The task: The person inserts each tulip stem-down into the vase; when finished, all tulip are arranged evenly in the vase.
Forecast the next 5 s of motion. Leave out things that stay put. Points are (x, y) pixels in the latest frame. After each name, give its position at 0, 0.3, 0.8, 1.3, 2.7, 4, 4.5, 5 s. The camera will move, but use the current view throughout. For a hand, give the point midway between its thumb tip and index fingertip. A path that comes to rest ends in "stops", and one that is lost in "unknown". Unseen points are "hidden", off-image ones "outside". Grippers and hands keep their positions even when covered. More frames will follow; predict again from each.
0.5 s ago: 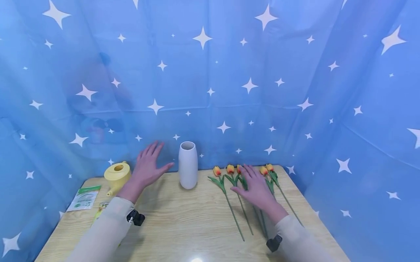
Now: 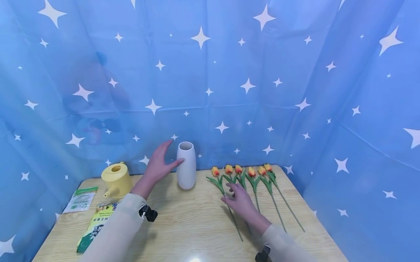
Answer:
yellow-orange tulip: (222, 191) (222, 191) (223, 191) (223, 192) (228, 170) (251, 134) (244, 127) (223, 121)
left hand: (182, 149) (186, 148) (191, 149) stops
right hand: (229, 191) (227, 194) (229, 196) (229, 197) (230, 178) (244, 136) (237, 128) (217, 126)

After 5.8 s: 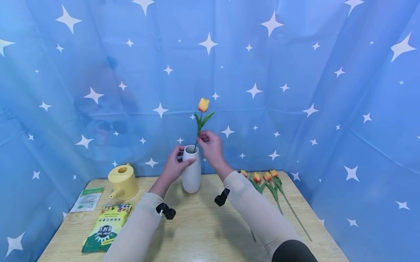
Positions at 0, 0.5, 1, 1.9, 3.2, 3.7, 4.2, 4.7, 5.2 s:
yellow-orange tulip: (199, 129) (193, 135) (189, 147) stops
right hand: (202, 137) (198, 143) (199, 144) (218, 154) (245, 193) (245, 196) (245, 198) (246, 198) (245, 193)

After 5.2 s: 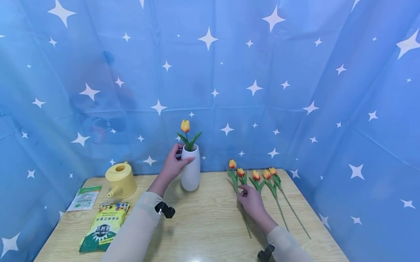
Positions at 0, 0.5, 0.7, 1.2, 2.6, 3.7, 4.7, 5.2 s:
yellow-orange tulip: (236, 187) (236, 178) (238, 173) (241, 165) (247, 139) (241, 113) (220, 119) (202, 129)
right hand: (244, 192) (244, 186) (244, 184) (244, 177) (243, 149) (234, 121) (217, 128) (204, 139)

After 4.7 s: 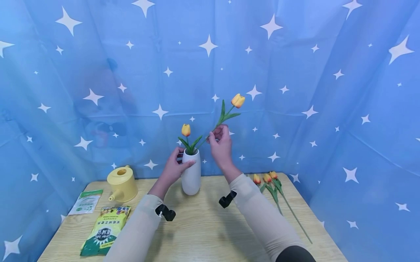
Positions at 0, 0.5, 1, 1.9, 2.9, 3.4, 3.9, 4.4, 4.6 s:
yellow-orange tulip: (220, 122) (203, 133) (198, 140) (195, 149) stops
right hand: (217, 131) (204, 143) (202, 147) (205, 147) (225, 158) (239, 172) (251, 186) (255, 198) (256, 200)

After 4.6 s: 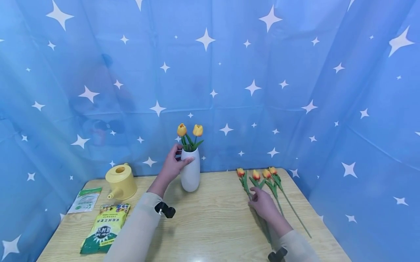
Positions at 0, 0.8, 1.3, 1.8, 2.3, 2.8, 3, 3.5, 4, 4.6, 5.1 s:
yellow-orange tulip: (248, 191) (246, 190) (245, 183) (248, 171) (247, 166) (248, 161) (246, 159) (250, 141) (250, 126) (231, 120) (202, 126)
right hand: (255, 196) (255, 196) (252, 190) (250, 184) (247, 175) (245, 170) (243, 166) (243, 149) (240, 132) (225, 127) (203, 135)

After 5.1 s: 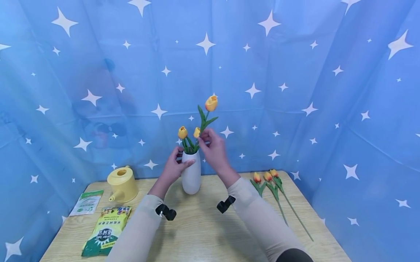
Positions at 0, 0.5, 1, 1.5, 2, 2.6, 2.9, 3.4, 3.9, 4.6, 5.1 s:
yellow-orange tulip: (203, 128) (195, 129) (191, 132) (189, 141) stops
right hand: (203, 137) (197, 140) (196, 142) (196, 142) (197, 142) (209, 148) (223, 155) (240, 164) (256, 174) (265, 199) (266, 203)

